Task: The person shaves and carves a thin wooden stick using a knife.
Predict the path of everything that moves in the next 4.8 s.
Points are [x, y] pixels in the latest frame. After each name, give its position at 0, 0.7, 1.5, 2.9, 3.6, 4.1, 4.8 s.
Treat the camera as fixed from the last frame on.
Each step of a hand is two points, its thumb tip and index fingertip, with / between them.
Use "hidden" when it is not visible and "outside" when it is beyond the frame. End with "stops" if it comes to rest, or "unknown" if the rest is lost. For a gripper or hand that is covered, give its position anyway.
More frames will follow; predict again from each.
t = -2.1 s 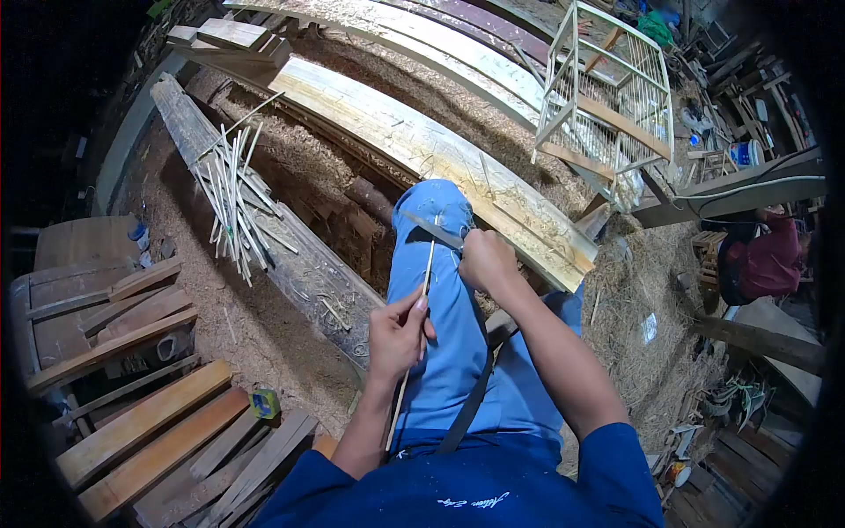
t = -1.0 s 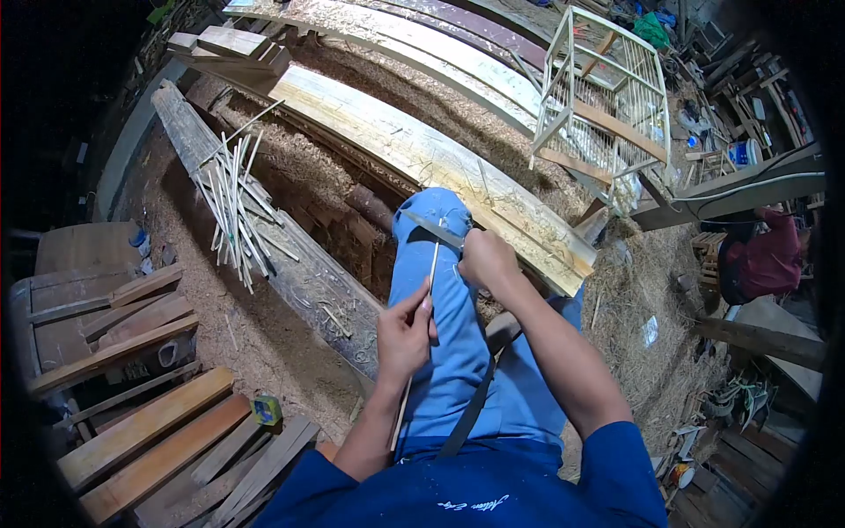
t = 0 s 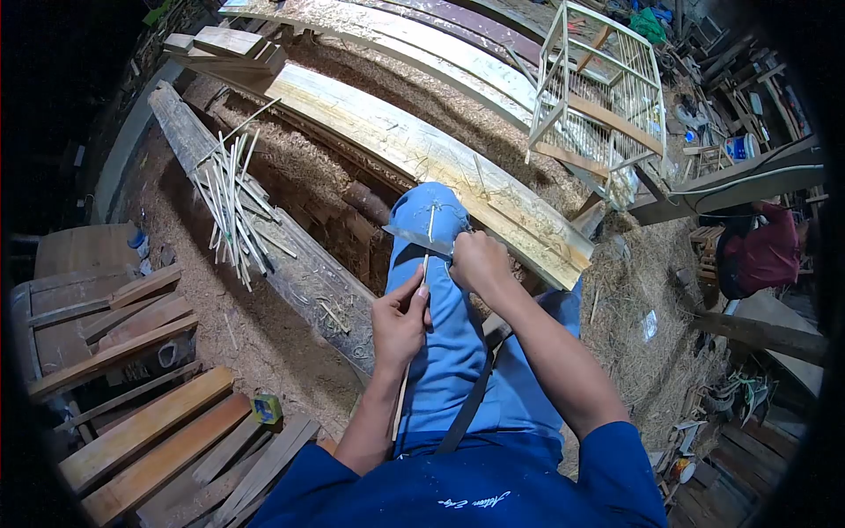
metal-bladed knife: [430, 244] [435, 234] [435, 232] [431, 240] [435, 234] stops
thin wooden stick: [416, 319] [417, 317] [418, 319] [415, 310] [414, 328] [416, 339] [412, 333]
left hand: [427, 286]/[426, 267] [429, 281]/[427, 262] [426, 284]/[429, 265] [432, 273]/[427, 255] [428, 293]/[427, 273] [423, 309]/[423, 288] [423, 303]/[423, 285]

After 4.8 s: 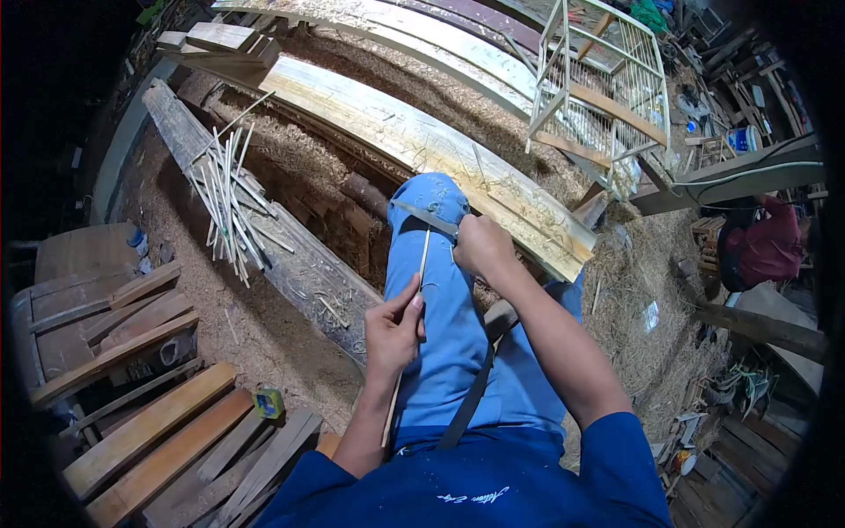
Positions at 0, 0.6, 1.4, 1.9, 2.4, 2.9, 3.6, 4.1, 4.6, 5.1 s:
metal-bladed knife: [434, 222] [433, 232] [432, 232] [439, 227] [431, 237] [438, 231] [431, 239] [436, 231] stops
thin wooden stick: [411, 329] [409, 316] [408, 315] [408, 340] [405, 313] [408, 331] [407, 315] [404, 329] [411, 308] [409, 335]
left hand: [422, 298]/[422, 280] [422, 283]/[421, 263] [423, 281]/[419, 258] [419, 309]/[418, 289] [422, 276]/[422, 257] [419, 298]/[419, 277] [421, 277]/[419, 261] [414, 289]/[414, 272] [424, 266]/[424, 253] [423, 299]/[420, 282]
right hand: [466, 245]/[469, 241] [464, 256]/[468, 249] [464, 256]/[467, 249] [469, 250]/[471, 245] [463, 258]/[468, 251] [468, 252]/[471, 248] [463, 263]/[469, 254] [467, 252]/[472, 247] stops

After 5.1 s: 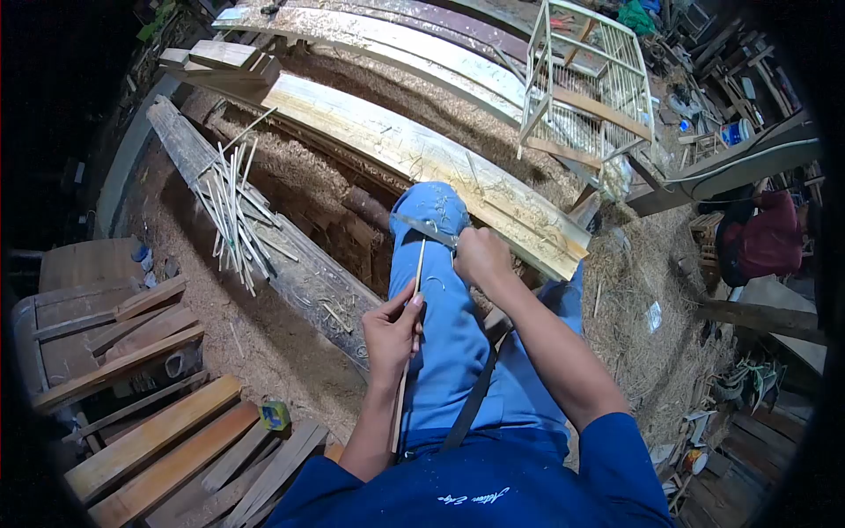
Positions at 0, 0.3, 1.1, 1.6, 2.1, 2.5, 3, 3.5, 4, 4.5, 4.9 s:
thin wooden stick: [409, 333] [411, 310] [411, 311] [411, 328] [409, 317] [412, 336] [410, 301] [413, 331] [412, 318] stops
left hand: [422, 297]/[418, 282] [428, 267]/[421, 252] [425, 263]/[421, 251] [423, 292]/[418, 279] [425, 273]/[420, 259] [424, 299]/[419, 284] [424, 255]/[421, 247] [424, 297]/[420, 282] [423, 283]/[418, 268] [427, 271]/[422, 257] [426, 279]/[421, 265]

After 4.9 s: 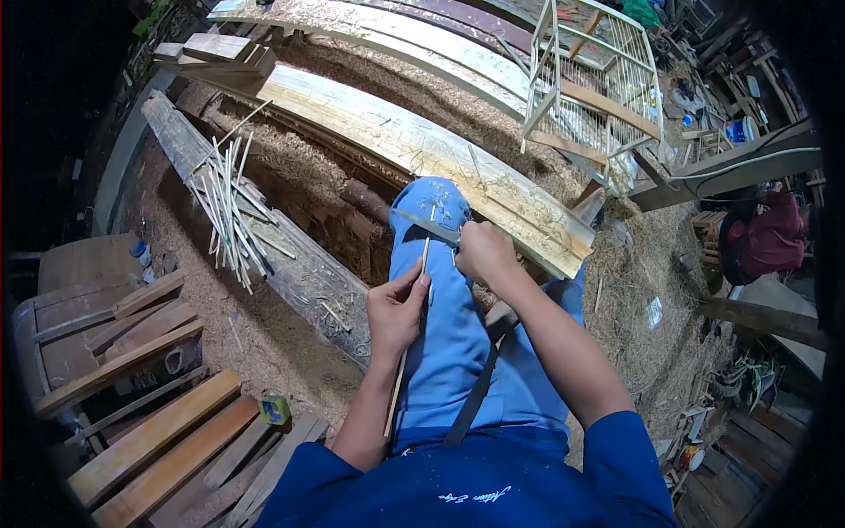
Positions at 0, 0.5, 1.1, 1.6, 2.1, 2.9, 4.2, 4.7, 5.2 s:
thin wooden stick: [412, 319] [410, 333] [413, 324] [417, 291] [420, 289] [413, 310] [419, 292] [420, 300] [417, 310]
left hand: [427, 280]/[421, 264] [421, 311]/[415, 293] [424, 297]/[423, 281] [430, 278]/[425, 264] [427, 278]/[426, 266] [416, 314]/[415, 297] [421, 283]/[425, 268] [420, 290]/[424, 273] [414, 310]/[420, 295]

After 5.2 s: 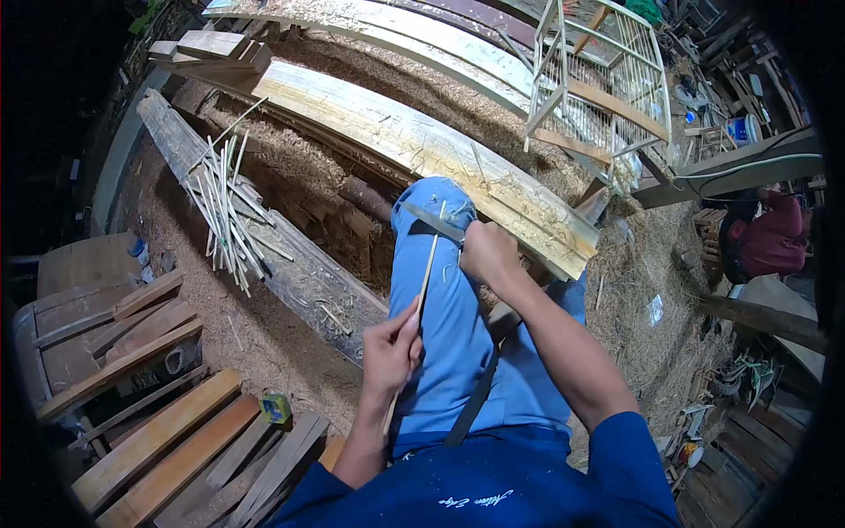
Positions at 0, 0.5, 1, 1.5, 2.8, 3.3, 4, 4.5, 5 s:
metal-bladed knife: [442, 227] [492, 208] [571, 204] [580, 223] [406, 234] [419, 261] [424, 232] [421, 246] [424, 231]
thin wooden stick: [419, 317] [406, 323] [442, 313] [429, 314] [391, 292] [409, 302] [415, 326] [412, 310] [414, 334]
left hand: [416, 317]/[421, 301] [401, 331]/[406, 310] [426, 324]/[438, 302] [437, 305]/[434, 298] [395, 282]/[396, 265] [422, 299]/[423, 278] [420, 311]/[416, 288] [420, 282]/[422, 266] [416, 316]/[415, 298]
right hand: [471, 249]/[472, 245] [478, 234]/[486, 243] [513, 222]/[504, 229] [523, 240]/[508, 249] [435, 263]/[421, 237] [447, 291]/[432, 262] [450, 261]/[439, 235] [444, 270]/[434, 245] [446, 259]/[435, 235]

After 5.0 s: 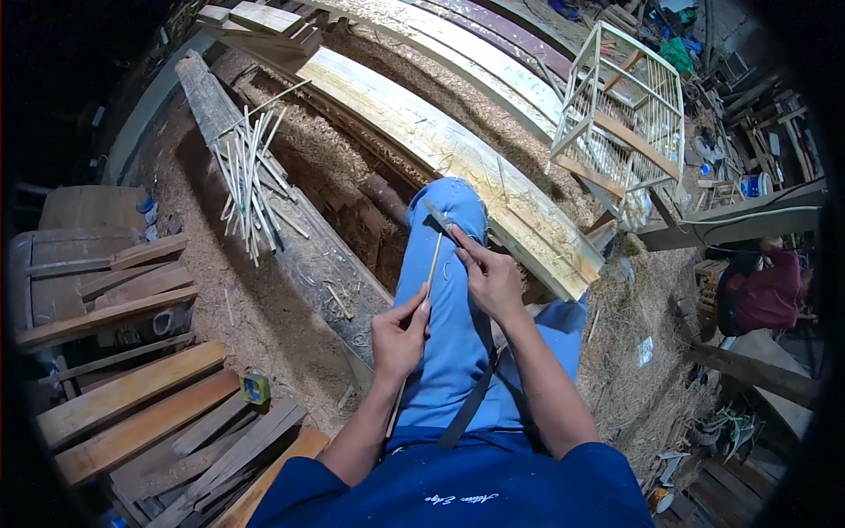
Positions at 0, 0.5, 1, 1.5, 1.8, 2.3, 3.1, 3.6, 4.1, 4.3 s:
metal-bladed knife: [446, 226] [465, 233] [456, 235] [451, 247] [445, 249] [451, 240] [446, 252] [445, 249] [449, 240] [451, 236]
thin wooden stick: [420, 321] [428, 302] [431, 307] [431, 305] [424, 307] [421, 333] [427, 314] [426, 313] [424, 318] [418, 335]
left hand: [426, 303]/[427, 287] [446, 267]/[445, 250] [449, 272]/[447, 254] [444, 277]/[445, 261] [434, 287]/[435, 268] [425, 324]/[427, 304] [437, 298]/[434, 279] [437, 288]/[437, 271] [434, 303]/[431, 283] [425, 321]/[422, 301]
right hand: [461, 255]/[456, 231] [476, 259]/[489, 249] [487, 264]/[488, 257] [479, 274]/[484, 270] [469, 277]/[478, 268] [475, 268]/[482, 264] [474, 277]/[480, 271] [479, 275]/[482, 271] [474, 272]/[481, 265] [474, 269]/[481, 264]

